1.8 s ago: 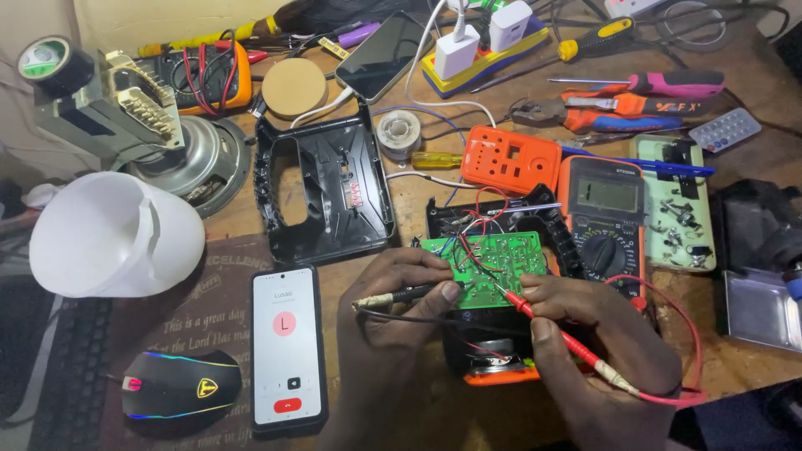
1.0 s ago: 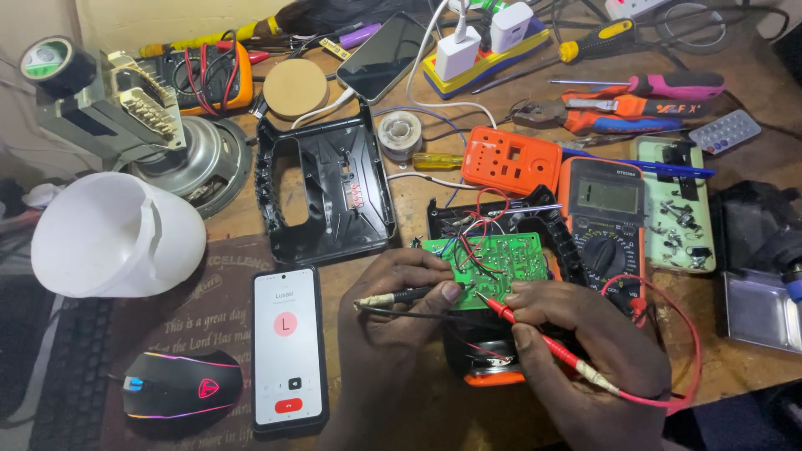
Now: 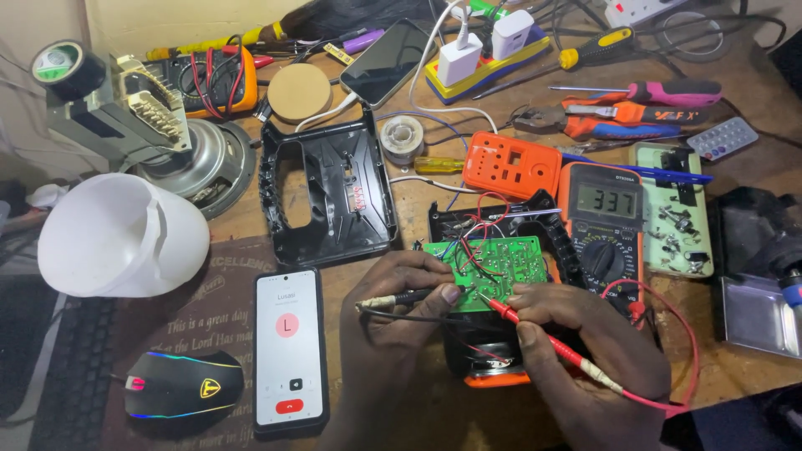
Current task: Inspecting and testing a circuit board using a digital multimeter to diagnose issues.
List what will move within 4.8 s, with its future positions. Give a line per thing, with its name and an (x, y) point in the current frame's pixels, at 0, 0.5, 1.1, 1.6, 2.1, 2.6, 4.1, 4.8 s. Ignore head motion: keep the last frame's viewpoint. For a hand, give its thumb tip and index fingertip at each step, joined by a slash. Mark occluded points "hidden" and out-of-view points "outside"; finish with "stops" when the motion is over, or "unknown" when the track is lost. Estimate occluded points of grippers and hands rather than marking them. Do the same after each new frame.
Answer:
red multimeter probe: (551, 342) (544, 337) (547, 337) (546, 338) (578, 352) (631, 321) (629, 314) (548, 339)
left hand: (456, 286)/(455, 287) (454, 286)/(453, 287) (455, 285)/(453, 282) (457, 288)/(453, 285) (457, 288)/(455, 285) (455, 285)/(452, 286) (442, 292)/(446, 275) (442, 296)/(448, 279)
right hand: (530, 321)/(519, 319) (521, 315)/(515, 317) (526, 322)/(518, 316) (523, 319)/(516, 316) (559, 330)/(548, 328) (602, 309)/(588, 284) (599, 294)/(578, 255) (525, 323)/(517, 325)

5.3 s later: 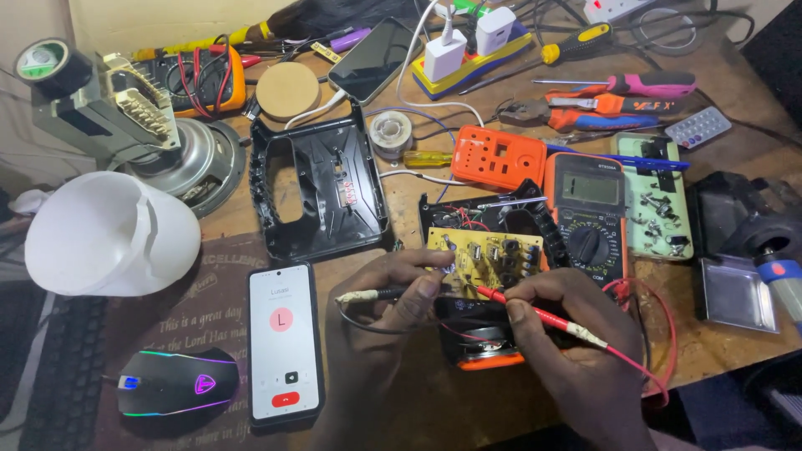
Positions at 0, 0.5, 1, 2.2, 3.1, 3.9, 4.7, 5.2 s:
red multimeter probe: (539, 313) (541, 314) (541, 312) (543, 312) (539, 316) (543, 320) (525, 334) (522, 340)
black multimeter probe: (388, 293) (410, 299) (406, 295) (408, 293) (409, 297) (393, 293) (387, 287) (387, 286)
left hand: (431, 279)/(438, 286) (451, 290)/(453, 288) (450, 288)/(451, 290) (452, 287)/(455, 285) (453, 301)/(451, 292) (443, 296)/(436, 289) (438, 291)/(436, 287) (433, 284)/(432, 282)
right hand: (518, 301)/(512, 307) (517, 300)/(511, 305) (519, 301)/(515, 306) (519, 298)/(514, 299) (508, 301)/(505, 299) (514, 308)/(508, 307) (492, 320)/(495, 316) (488, 332)/(479, 314)

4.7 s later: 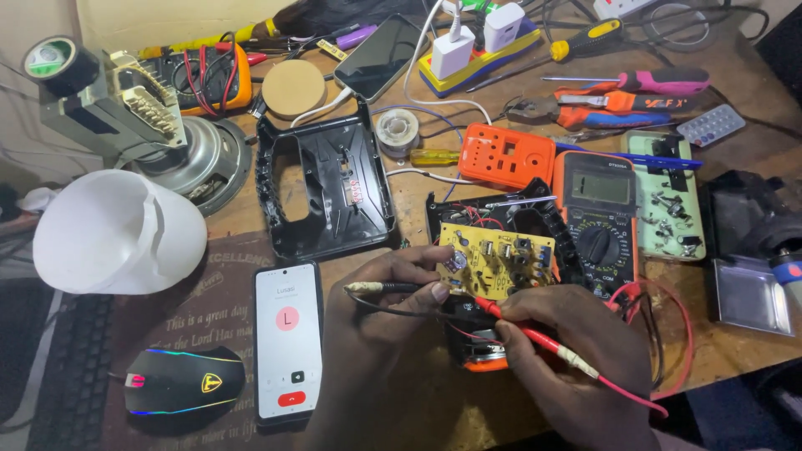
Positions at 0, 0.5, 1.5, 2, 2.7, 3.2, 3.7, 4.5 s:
green and yellow circuit board: (496, 263) (493, 259) (494, 259) (494, 259) (494, 256) (492, 258) (495, 261) (485, 230)
black multimeter probe: (395, 288) (395, 287) (396, 289) (396, 288) (399, 291) (400, 293) (400, 291) (377, 264)
left hand: (448, 293)/(445, 288) (442, 285)/(441, 283) (445, 288)/(443, 286) (444, 287)/(442, 285) (442, 288)/(443, 286) (444, 292)/(441, 287) (446, 290)/(444, 288) (431, 265)/(428, 264)
right hand: (502, 323)/(505, 318) (498, 334)/(488, 316) (504, 339)/(492, 315) (499, 325)/(496, 315) (500, 328)/(495, 316) (503, 329)/(498, 313) (504, 320)/(504, 309) unknown

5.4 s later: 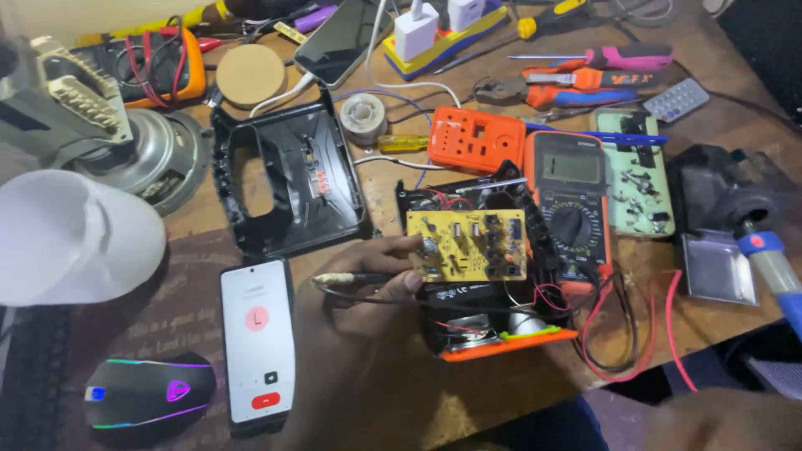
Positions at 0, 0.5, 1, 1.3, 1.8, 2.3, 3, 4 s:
left hand: (418, 283)/(415, 281) (406, 273)/(409, 267) (414, 277)/(411, 268) (416, 277)/(412, 267) (415, 275)/(412, 269) (415, 274)/(407, 264) (405, 282)/(404, 272) (418, 291)/(415, 278)

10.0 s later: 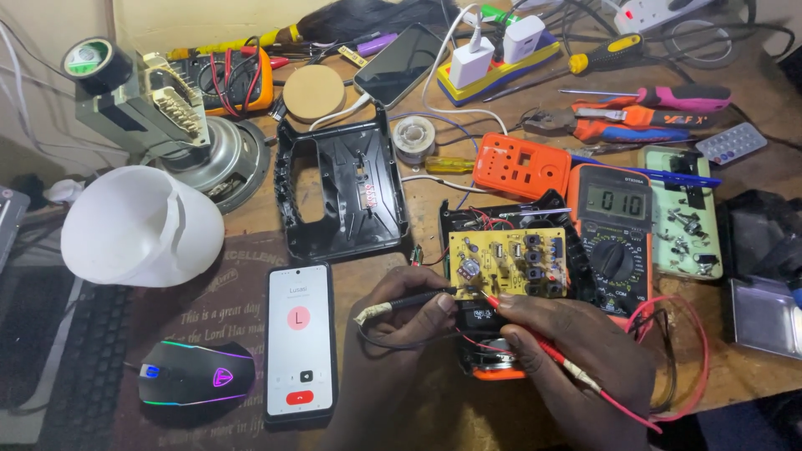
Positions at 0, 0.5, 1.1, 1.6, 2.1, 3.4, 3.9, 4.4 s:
black multimeter probe: (405, 302) (405, 301) (405, 303) (406, 302) (406, 301) (385, 318) (439, 292) (444, 291)
left hand: (451, 299)/(450, 291) (450, 299)/(449, 292) (451, 299)/(450, 292) (451, 299)/(450, 290) (451, 299)/(450, 289) (424, 294)/(437, 290) (475, 275)/(472, 265) (478, 276)/(477, 264)

